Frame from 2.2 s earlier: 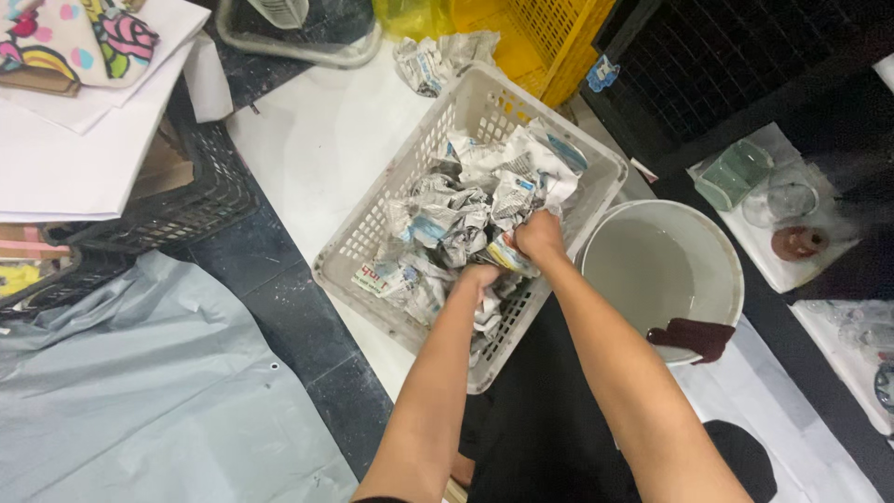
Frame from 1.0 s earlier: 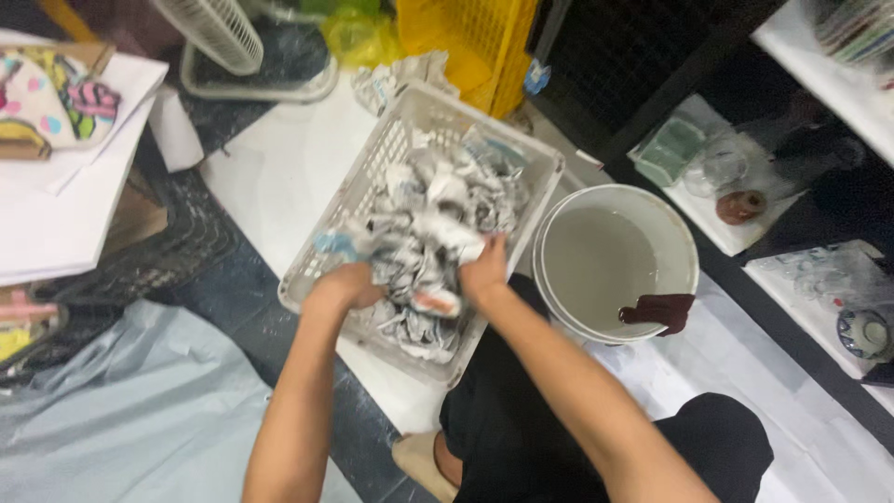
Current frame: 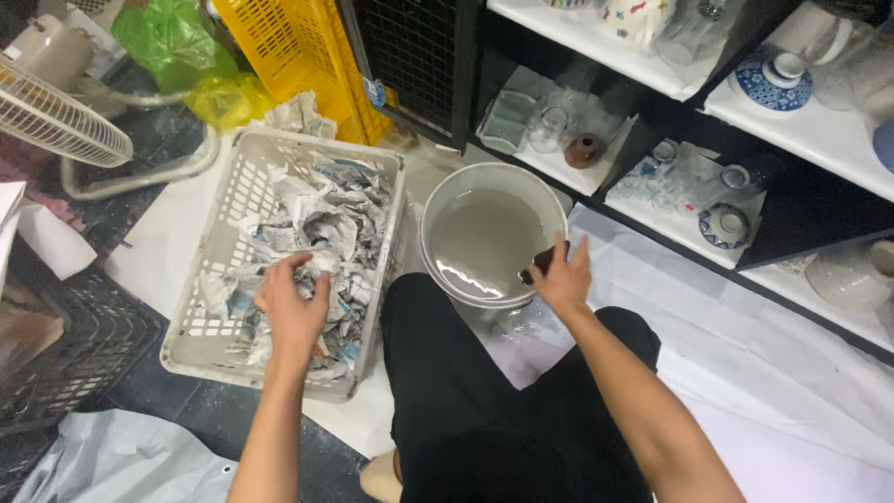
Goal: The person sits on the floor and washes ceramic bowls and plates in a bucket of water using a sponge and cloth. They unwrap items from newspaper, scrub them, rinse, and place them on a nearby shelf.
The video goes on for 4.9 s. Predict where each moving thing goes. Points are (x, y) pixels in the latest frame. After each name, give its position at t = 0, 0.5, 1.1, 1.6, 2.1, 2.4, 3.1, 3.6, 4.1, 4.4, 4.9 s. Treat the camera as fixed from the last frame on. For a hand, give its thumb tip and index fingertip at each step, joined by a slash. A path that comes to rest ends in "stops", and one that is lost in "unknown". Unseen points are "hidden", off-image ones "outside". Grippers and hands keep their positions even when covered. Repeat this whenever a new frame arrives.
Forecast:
dark maroon scrubbing cloth: (545, 261) (559, 251) (521, 231) (496, 269) (488, 283) (487, 286) (489, 297) (491, 294) (493, 262) (508, 242) (520, 219)
left hand: (326, 277)/(306, 256) (498, 268)/(499, 261) (489, 272)/(483, 268) (484, 273)/(478, 265) (482, 277)/(479, 265) (481, 278)/(481, 266) (482, 278)/(477, 267) (481, 278)/(478, 266) (492, 274)/(479, 253) (505, 278)/(476, 233) (503, 245)/(498, 219)
right hand: (530, 269)/(557, 234) (558, 257)/(573, 236) (523, 236)/(531, 213) (503, 274)/(512, 240) (488, 267)/(494, 264) (482, 266)/(487, 258) (480, 275)/(484, 267) (493, 274)/(490, 268) (495, 247)/(498, 245) (516, 235)/(511, 216) (540, 219)/(534, 197)

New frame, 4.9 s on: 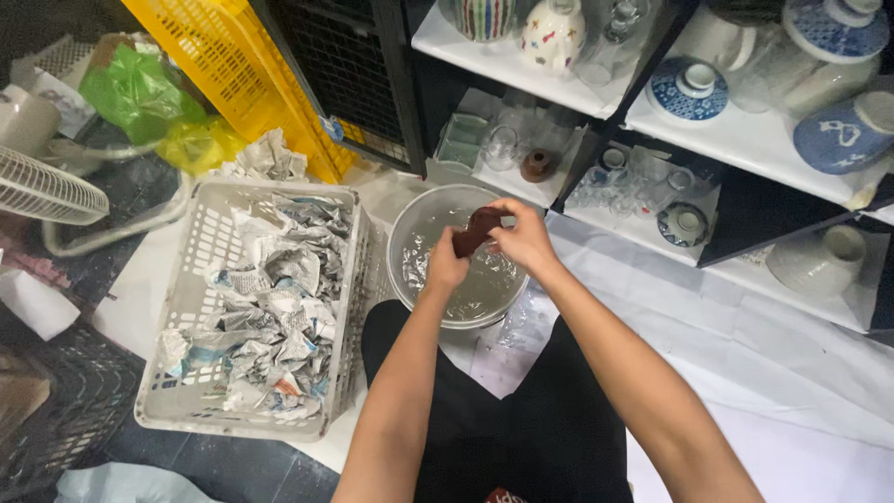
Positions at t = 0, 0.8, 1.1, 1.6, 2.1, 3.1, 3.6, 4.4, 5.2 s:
left hand: (468, 256)/(460, 231) (457, 247)/(447, 235) (448, 260)/(430, 252) (469, 238)/(459, 216) (462, 224)/(466, 194) (459, 236)/(443, 215) (430, 246)/(453, 202) (466, 241)/(475, 222) (446, 213)/(463, 208)
right hand: (491, 230)/(484, 210) (490, 212)/(500, 197) (479, 209)/(497, 202) (476, 191)/(487, 183) (484, 263)/(511, 231) (468, 236)/(461, 200) (468, 233)/(466, 225) (477, 259)/(476, 231) (462, 232)/(458, 237)

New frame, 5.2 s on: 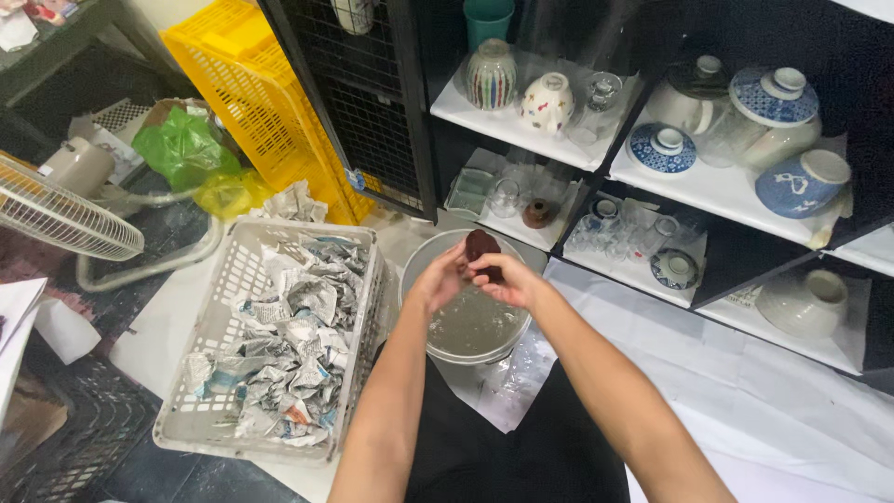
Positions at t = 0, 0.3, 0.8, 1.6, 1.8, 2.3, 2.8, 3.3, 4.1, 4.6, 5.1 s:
left hand: (460, 245)/(475, 242) (475, 227)/(496, 234) (482, 240)/(488, 252) (466, 231)/(470, 227) (460, 224)/(482, 210) (500, 201)/(509, 196) (465, 222)/(464, 212) (451, 232)/(454, 232) (455, 268)/(476, 234) (467, 273)/(460, 264) (476, 277)/(466, 269)
right hand: (474, 263)/(470, 268) (483, 256)/(471, 262) (477, 283)/(482, 283) (474, 265)/(474, 268) (485, 252)/(477, 259) (482, 242)/(485, 250) (462, 270)/(470, 268) (472, 267)/(484, 256) (477, 269)/(479, 272) (473, 281)/(480, 275) (483, 271)/(480, 251)

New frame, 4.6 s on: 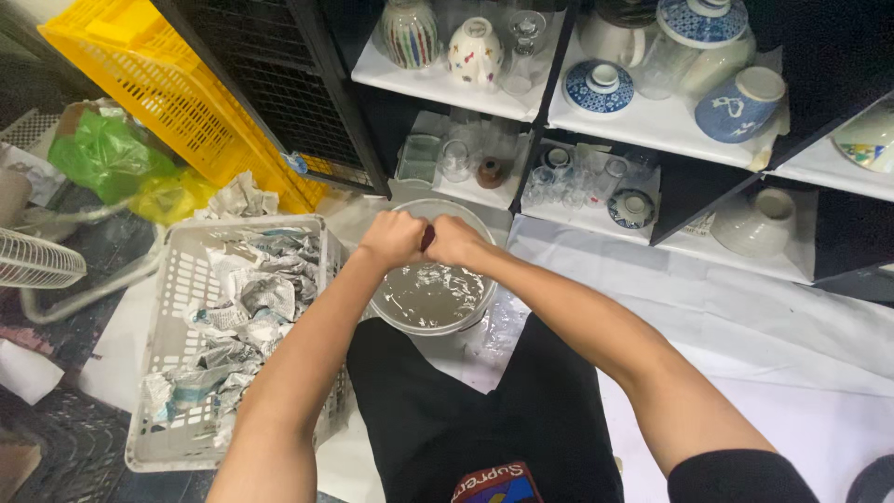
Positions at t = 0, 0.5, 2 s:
dark maroon scrubbing cloth: (427, 238) (426, 235) (468, 258)
right hand: (429, 256)/(436, 249) (438, 244)/(431, 224) (462, 270)/(474, 248)

